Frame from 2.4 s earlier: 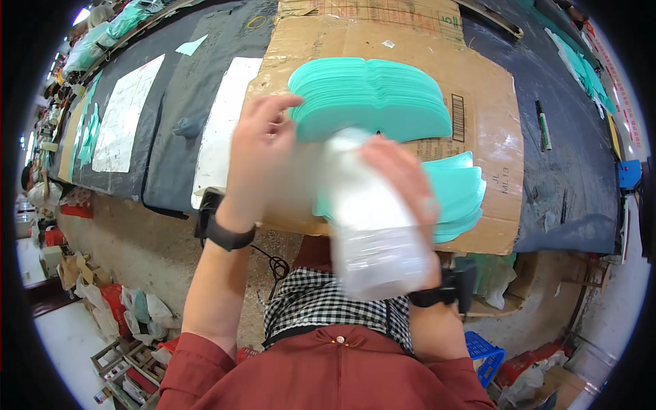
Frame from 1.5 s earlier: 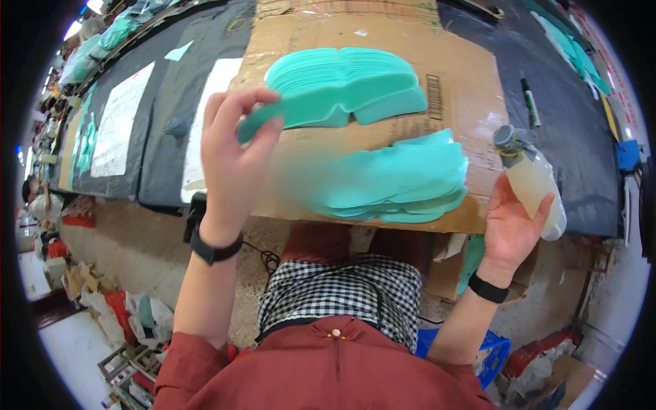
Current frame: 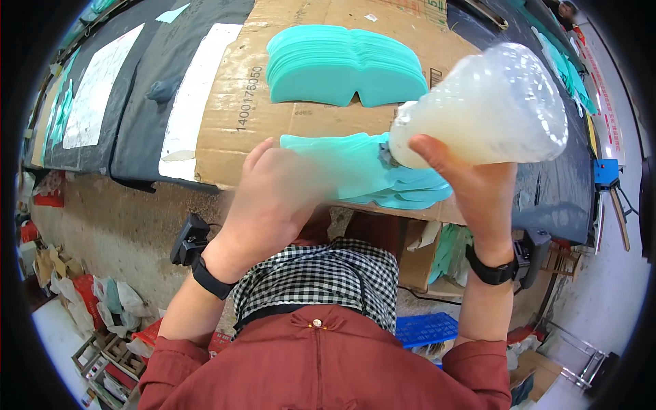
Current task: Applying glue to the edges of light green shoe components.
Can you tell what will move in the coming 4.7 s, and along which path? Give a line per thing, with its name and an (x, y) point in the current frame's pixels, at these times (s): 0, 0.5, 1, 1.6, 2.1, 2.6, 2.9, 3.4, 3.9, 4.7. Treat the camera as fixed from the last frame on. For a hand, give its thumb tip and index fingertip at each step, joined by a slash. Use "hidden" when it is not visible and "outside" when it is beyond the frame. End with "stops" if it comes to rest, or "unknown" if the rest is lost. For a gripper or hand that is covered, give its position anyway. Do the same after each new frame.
translucent plastic glue bottle: (482, 115) (515, 145) (455, 124) (517, 148) (362, 160) (457, 130) (397, 232) (509, 140) (524, 126) (420, 107)
light green shoe piece: (354, 164) (360, 163) (345, 164) (364, 162) (350, 164) (335, 166) (380, 148) (370, 162) (370, 162) hidden
light green shoe piece: (351, 83) (351, 83) (351, 83) (351, 83) (351, 83) (351, 83) (351, 83) (351, 83) (344, 83) (339, 172)
left hand: (310, 196)/(325, 186) (309, 194)/(313, 179) (313, 191)/(306, 155) (308, 188)/(317, 177) (248, 164)/(218, 116) (234, 158)/(230, 138) (306, 165)/(312, 153) (291, 87)/(280, 58) (286, 88)/(274, 54) (306, 168)/(295, 143)
right hand: (420, 138)/(445, 103) (473, 145)/(489, 128) (382, 154)/(403, 125) (477, 143)/(498, 129) (308, 195)/(311, 145) (487, 124)/(463, 89) (340, 212)/(341, 161) (461, 142)/(478, 123) (488, 130)/(497, 119) (362, 154)/(384, 116)

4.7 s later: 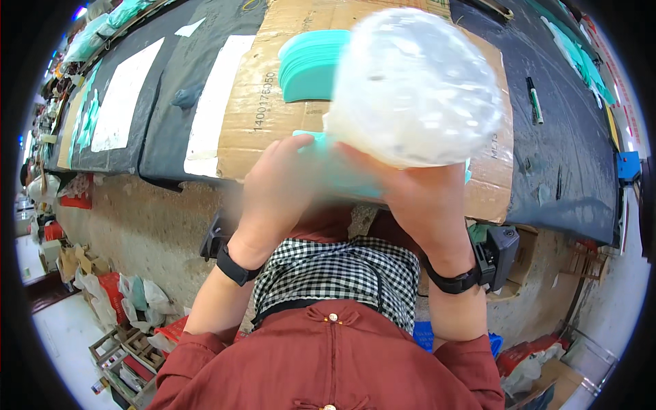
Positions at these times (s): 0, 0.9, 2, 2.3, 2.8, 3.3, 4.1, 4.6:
translucent plastic glue bottle: (410, 94) (420, 141) (560, 181) (551, 170) (478, 98) (417, 92) (538, 142) (424, 195)
light green shoe piece: (348, 167) (319, 164) (380, 137) (379, 153) (362, 159) (351, 166) (370, 159) (329, 149)
left hand: (316, 164)/(306, 141) (282, 157)/(301, 168) (295, 152)/(298, 141) (306, 178)/(315, 168) (305, 186)/(322, 171) (301, 179)/(294, 160) (315, 180)/(328, 158) (313, 182)/(308, 125)
right hand: (358, 143)/(377, 107) (354, 186)/(352, 152) (559, 167)/(568, 158) (576, 173)/(569, 150) (423, 128)/(442, 94) (341, 165)/(351, 132) (505, 135)/(521, 120) (348, 196)/(374, 154)

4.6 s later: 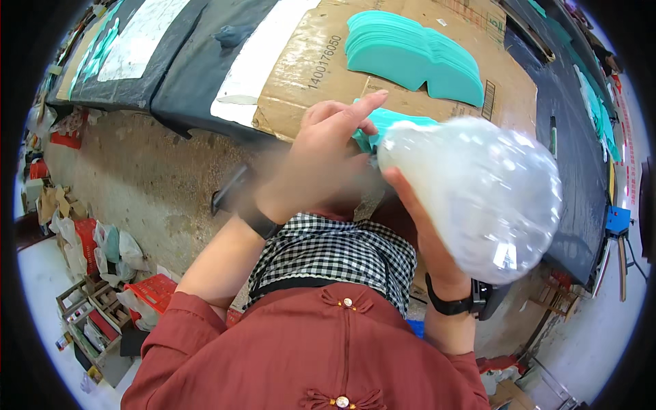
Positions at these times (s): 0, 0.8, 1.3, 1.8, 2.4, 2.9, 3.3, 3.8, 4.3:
translucent plastic glue bottle: (472, 193) (464, 81) (554, 169) (541, 153) (443, 200) (550, 227) (511, 122) (553, 177) (461, 133)
light green shoe piece: (395, 128) (404, 145) (438, 140) (438, 140) (438, 140) hidden hidden hidden hidden
light green shoe piece: (420, 72) (420, 72) (420, 72) (420, 72) (413, 75) (431, 131) (397, 146) (415, 147) (360, 125)
left hand: (359, 156)/(380, 98) (368, 181)/(394, 169) (339, 70)/(333, 52) (352, 64)/(329, 25) (338, 60)/(334, 56) (341, 108)/(345, 101) (357, 145)/(358, 135) (354, 146)/(347, 133) (320, 100)/(334, 105)
right hand: (400, 178)/(434, 144) (411, 118)/(429, 94) (507, 168)/(521, 153) (503, 157)/(517, 141) (427, 182)/(463, 141) (563, 246)/(561, 194) (441, 149)/(469, 124) (531, 163)/(542, 158) (393, 165)/(407, 143)

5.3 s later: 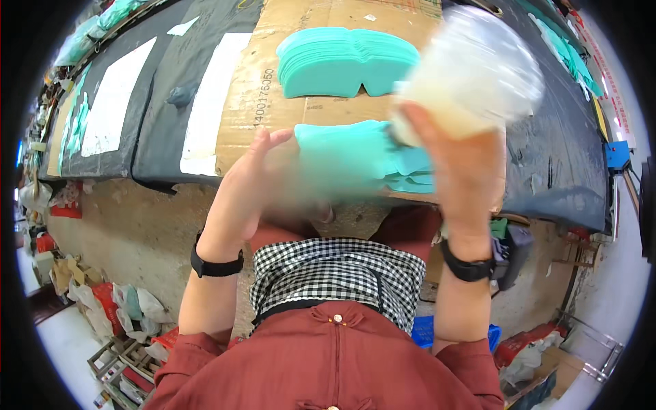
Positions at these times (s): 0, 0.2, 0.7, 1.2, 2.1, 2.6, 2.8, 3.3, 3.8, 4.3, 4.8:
translucent plastic glue bottle: (472, 82) (284, 94) (530, 136) (531, 139) (516, 96) (475, 100) (432, 90) (432, 135) (429, 93) (522, 146) (328, 37)
light green shoe piece: (364, 152) (413, 139) (387, 149) (382, 149) (379, 151) (362, 148) (344, 151) (327, 148) (348, 158) (350, 151) (350, 151)
left hand: (261, 127)/(290, 134) (260, 142)/(276, 134) (304, 148)/(312, 131) (313, 187)/(327, 177) (326, 188)/(333, 167) (323, 178)/(320, 163) (322, 189)/(322, 171) (306, 216)/(308, 200) (307, 200)/(328, 180) (250, 164)/(251, 143) (231, 164)/(229, 148)
right hand: (412, 115)/(432, 97) (307, 151)/(324, 108) (509, 127)/(521, 120) (518, 134)/(528, 122) (469, 111)/(479, 97) (407, 126)/(429, 98) (356, 135)/(378, 112) (381, 198)/(380, 156) (356, 155)/(372, 118) (486, 138)/(502, 126) (299, 98)/(314, 59)

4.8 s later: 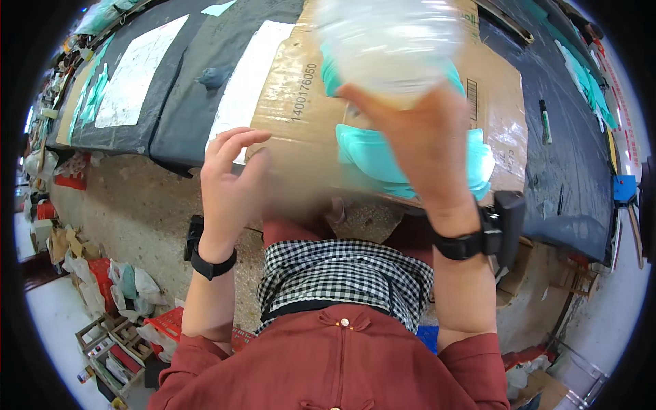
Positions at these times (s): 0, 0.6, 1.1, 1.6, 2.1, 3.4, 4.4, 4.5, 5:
translucent plastic glue bottle: (390, 43) (541, 116) (558, 232) (558, 201) (557, 134) (512, 128) (548, 163) (532, 152) (458, 121)
light green shoe piece: (395, 87) (444, 159) (443, 165) (422, 159) (424, 160) (383, 160) (407, 158) (406, 158) (363, 156)
left hand: (261, 155)/(261, 139) (320, 90)/(307, 70) (440, 137)/(442, 116) (385, 168)/(389, 143) (379, 173)/(389, 150) (346, 156)/(341, 146) (339, 162)/(340, 162) (338, 161)/(341, 162) (297, 127)/(341, 156)
right hand: (351, 100)/(372, 63) (507, 122)/(513, 109) (558, 231)/(571, 214) (524, 190)/(545, 174) (533, 138)/(541, 131) (446, 145)/(462, 123) (514, 155)/(529, 145) (488, 149)/(506, 136) (379, 162)/(394, 133)

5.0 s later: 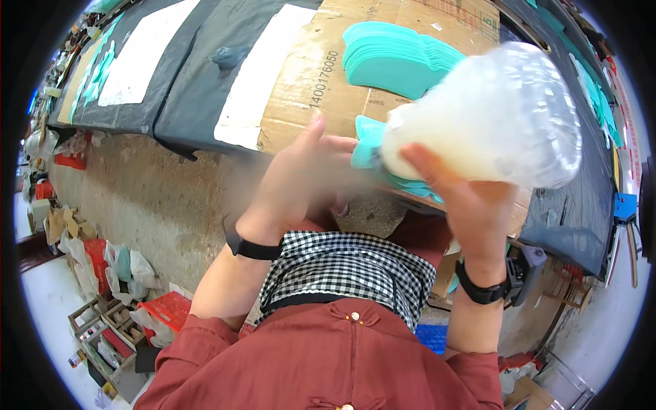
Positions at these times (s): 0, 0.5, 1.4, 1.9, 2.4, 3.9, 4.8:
translucent plastic glue bottle: (484, 123) (523, 166) (415, 71) (569, 159) (566, 160) (546, 110) (480, 79)
light green shoe piece: (377, 150) (415, 155) (483, 161) (437, 154) (434, 158) (441, 157) (416, 160)
left hand: (317, 114)/(358, 148) (313, 109)/(360, 144) (320, 116)/(368, 143) (350, 135)/(364, 137) (345, 130)/(355, 127) (369, 171)/(384, 161) (365, 178)/(374, 171)
right hand: (405, 155)/(420, 129) (458, 178)/(487, 139) (369, 137)/(402, 89) (536, 150)/(546, 143) (536, 157)/(544, 148) (521, 112)/(526, 101) (437, 110)/(448, 90)

